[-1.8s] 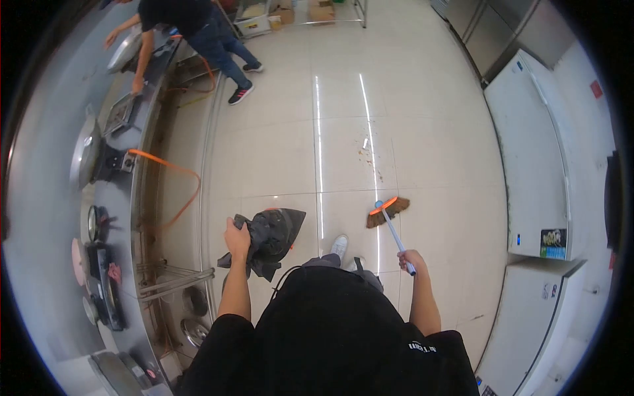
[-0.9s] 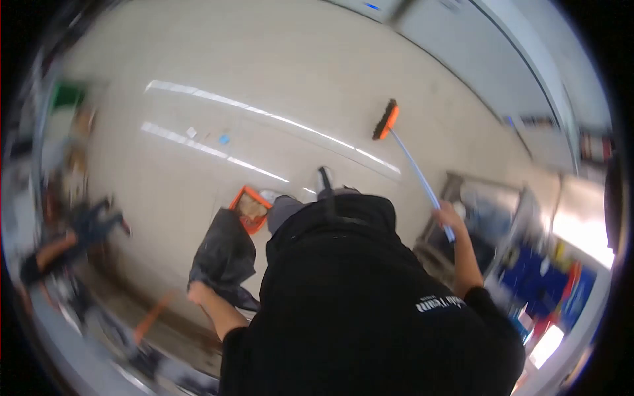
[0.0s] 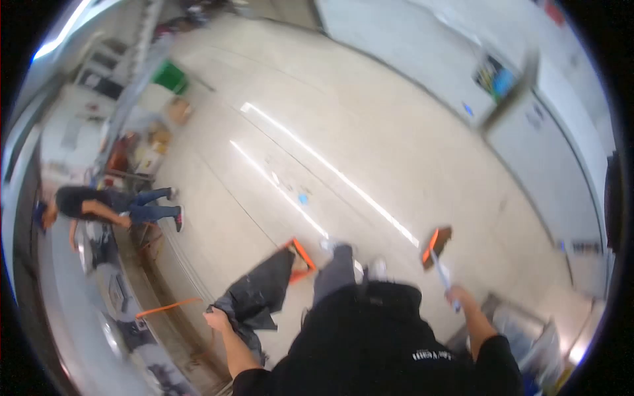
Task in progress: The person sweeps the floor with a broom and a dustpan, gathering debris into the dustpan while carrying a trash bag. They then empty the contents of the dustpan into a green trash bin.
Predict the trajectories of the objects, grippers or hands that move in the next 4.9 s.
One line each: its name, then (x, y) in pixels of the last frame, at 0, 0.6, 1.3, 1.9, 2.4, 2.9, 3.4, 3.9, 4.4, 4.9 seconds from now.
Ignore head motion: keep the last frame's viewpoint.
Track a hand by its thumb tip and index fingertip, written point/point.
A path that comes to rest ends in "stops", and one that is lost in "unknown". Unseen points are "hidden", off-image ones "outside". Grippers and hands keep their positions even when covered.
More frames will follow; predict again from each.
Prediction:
orange broom with blue handle: (435, 247) (282, 193) (227, 138) (227, 137) (234, 192) (235, 161) (245, 188) (232, 241) (216, 201) (253, 259)
orange long-handled dustpan: (298, 260) (262, 258) (229, 229) (226, 213) (235, 222) (233, 237) (240, 239) (235, 244) (241, 273) (251, 275)
black trash bag: (254, 295) (249, 290) (238, 265) (241, 233) (256, 238) (253, 246) (258, 257) (254, 258) (265, 274) (275, 282)
left hand: (213, 306)/(205, 310) (222, 297)/(216, 302) (218, 282)/(216, 290) (221, 258)/(221, 261) (235, 259)/(232, 259) (231, 257)/(234, 260) (235, 265)/(234, 261) (228, 262)/(231, 265) (248, 298)/(254, 297) (251, 295)/(255, 296)
right hand: (446, 295)/(448, 298) (324, 219)/(327, 222) (275, 124)/(278, 124) (268, 149)/(269, 143) (286, 158)/(283, 156) (283, 122)/(286, 119) (279, 165)/(282, 164) (250, 171)/(252, 175) (246, 165)/(246, 164) (283, 201)/(281, 204)

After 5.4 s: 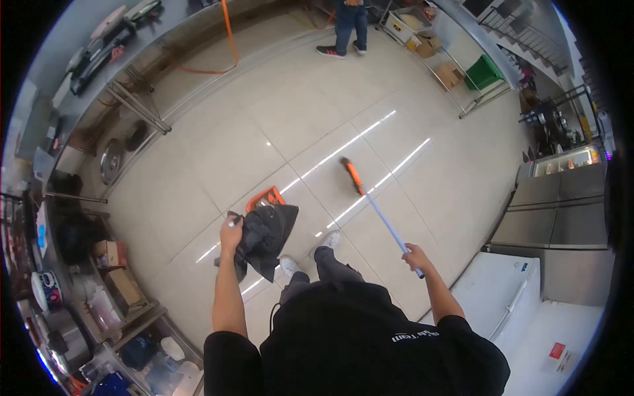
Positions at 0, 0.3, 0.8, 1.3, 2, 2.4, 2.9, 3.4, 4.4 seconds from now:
orange broom with blue handle: (354, 177) (382, 188) (275, 215) (340, 205) (404, 238) (317, 208) (268, 202) (318, 186) (210, 274)
orange long-handled dustpan: (266, 202) (277, 216) (282, 225) (262, 225) (253, 220) (259, 229) (252, 240) (230, 302) (218, 386)
black trash bag: (263, 236) (265, 251) (267, 256) (264, 256) (259, 247) (252, 257) (261, 271) (259, 332) (242, 387)
left hand: (241, 219)/(236, 217) (248, 232)/(244, 230) (250, 228)/(248, 228) (245, 232)/(242, 232) (244, 229)/(240, 228) (244, 226)/(240, 225) (241, 242)/(237, 242) (229, 349)/(231, 347) outside
right hand: (403, 257)/(403, 248) (390, 246)/(391, 245) (334, 272)/(336, 272) (400, 297)/(401, 296) (414, 270)/(419, 272) (366, 254)/(372, 252) (376, 253)/(376, 250) (374, 224)/(379, 224) (216, 318)/(218, 318)

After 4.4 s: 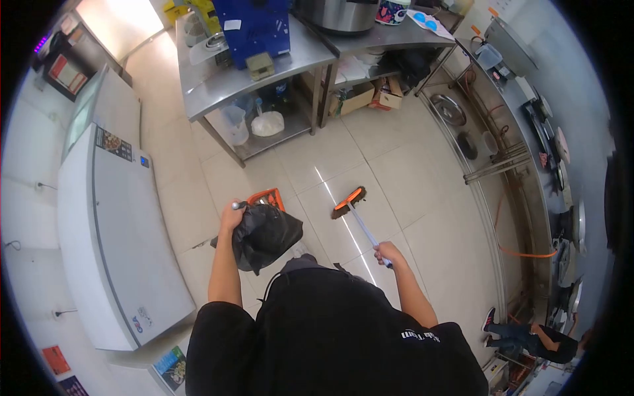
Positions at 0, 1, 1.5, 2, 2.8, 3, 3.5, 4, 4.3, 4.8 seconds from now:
orange broom with blue handle: (349, 203) (333, 168) stops
orange long-handled dustpan: (266, 202) (288, 122) (287, 166) stops
black trash bag: (265, 236) (264, 142) (254, 148) (265, 171) (353, 176) (364, 183) (421, 149) (472, 144) (469, 142) (465, 138)
left hand: (244, 206)/(243, 205) (257, 109)/(255, 100) (237, 139)/(234, 136) (266, 145)/(264, 144) (339, 157)/(336, 150) (361, 170)/(359, 170) (441, 159)/(433, 165) (456, 144)/(453, 150) (434, 130)/(431, 134) (466, 181)/(464, 187)
right hand: (375, 248)/(376, 251) (319, 67)/(313, 78) (346, 144)/(347, 145) (356, 179)/(356, 183) (425, 242)/(426, 244) (463, 141)/(460, 143) (482, 152)/(481, 155) (463, 131)/(465, 132) (452, 123)/(450, 124) (462, 111)/(459, 111)

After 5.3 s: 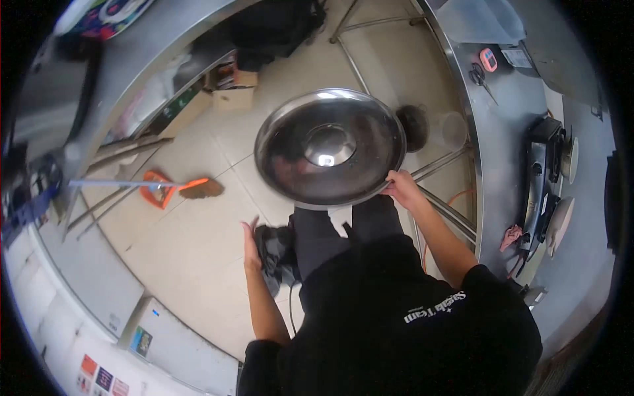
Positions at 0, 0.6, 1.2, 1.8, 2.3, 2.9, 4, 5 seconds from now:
orange broom with blue handle: (195, 186) (195, 186) (195, 186) (195, 186) (195, 186) (195, 186) (195, 186) (134, 265)
black trash bag: (276, 254) (252, 338) (518, 186) (360, 148) (341, 209) (335, 228) (361, 339) (219, 326)
large round steel lid: (330, 148) (240, 112) hidden hidden hidden hidden hidden hidden
left hand: (242, 224)/(259, 219) (207, 323)/(181, 291) unknown
right hand: (388, 171)/(380, 170) (463, 142)/(427, 128) unknown

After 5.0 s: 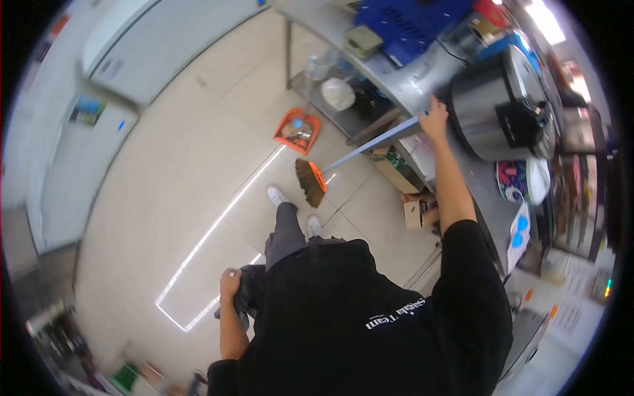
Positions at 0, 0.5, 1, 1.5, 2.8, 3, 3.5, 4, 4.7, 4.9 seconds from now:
orange broom with blue handle: (314, 180) (295, 136) (256, 131) (236, 101) (160, 221) (149, 230) (121, 268) (94, 288) (72, 297) (73, 301)
orange long-handled dustpan: (298, 131) (298, 131) (274, 88) (305, 103) (127, 158) (112, 178) (90, 206) (68, 234) (58, 263) (58, 264)
black trash bag: (248, 291) (210, 192) (225, 176) (257, 136) (177, 208) (160, 213) (125, 255) (93, 277) (76, 307) (75, 312)
left hand: (240, 272)/(236, 273) (258, 166)/(253, 153) (246, 143)/(247, 150) (234, 143)/(244, 146) (166, 240)/(171, 237) (150, 235)/(156, 234) (118, 259)/(123, 261) (89, 280)/(95, 279) (69, 292)/(73, 292) (70, 295)/(74, 296)
right hand: (423, 112)/(432, 97) (341, 115)/(345, 110) (269, 76)/(268, 73) (333, 63)/(335, 62) (156, 115)/(159, 112) (135, 139)/(138, 136) (102, 179)/(104, 177) (72, 212)/(73, 211) (58, 248)/(59, 248) (58, 248)/(59, 248)

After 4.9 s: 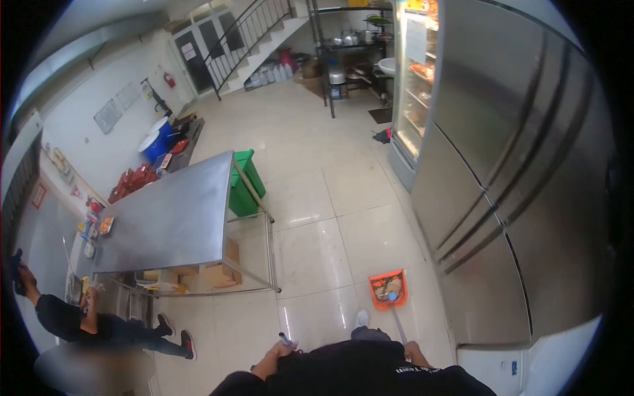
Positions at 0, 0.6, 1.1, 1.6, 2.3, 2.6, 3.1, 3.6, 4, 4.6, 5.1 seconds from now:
orange broom with blue handle: (285, 341) (284, 225) (274, 166) (261, 134) (249, 119) (239, 114) (224, 126) (205, 137) (207, 145) (214, 150) (228, 145)
orange long-handled dustpan: (388, 290) (366, 193) (342, 140) (281, 115) (222, 117) (203, 127) (186, 148) (184, 174) (180, 172) (181, 169) (200, 156)
black trash bag: (252, 368) (253, 249) (261, 176) (257, 140) hidden hidden hidden hidden hidden (217, 133) (226, 136)
left hand: (299, 344)/(296, 349) (295, 225)/(292, 234) (283, 164)/(280, 171) (263, 131)/(263, 137) (249, 117)/(253, 118) (237, 111)/(242, 111) (224, 124)/(227, 122) (208, 127)/(208, 126) (209, 135)/(210, 134) (211, 146)/(213, 145) (225, 141)/(228, 141)
right hand: (407, 349)/(406, 352) (390, 222)/(391, 224) (363, 158)/(364, 160) (306, 103)/(308, 103) (241, 102)/(242, 103) (218, 106)/(219, 107) (194, 127)/(195, 129) (191, 147)/(192, 148) (185, 155)/(185, 154) (175, 141)/(175, 146) (186, 144)/(185, 146)

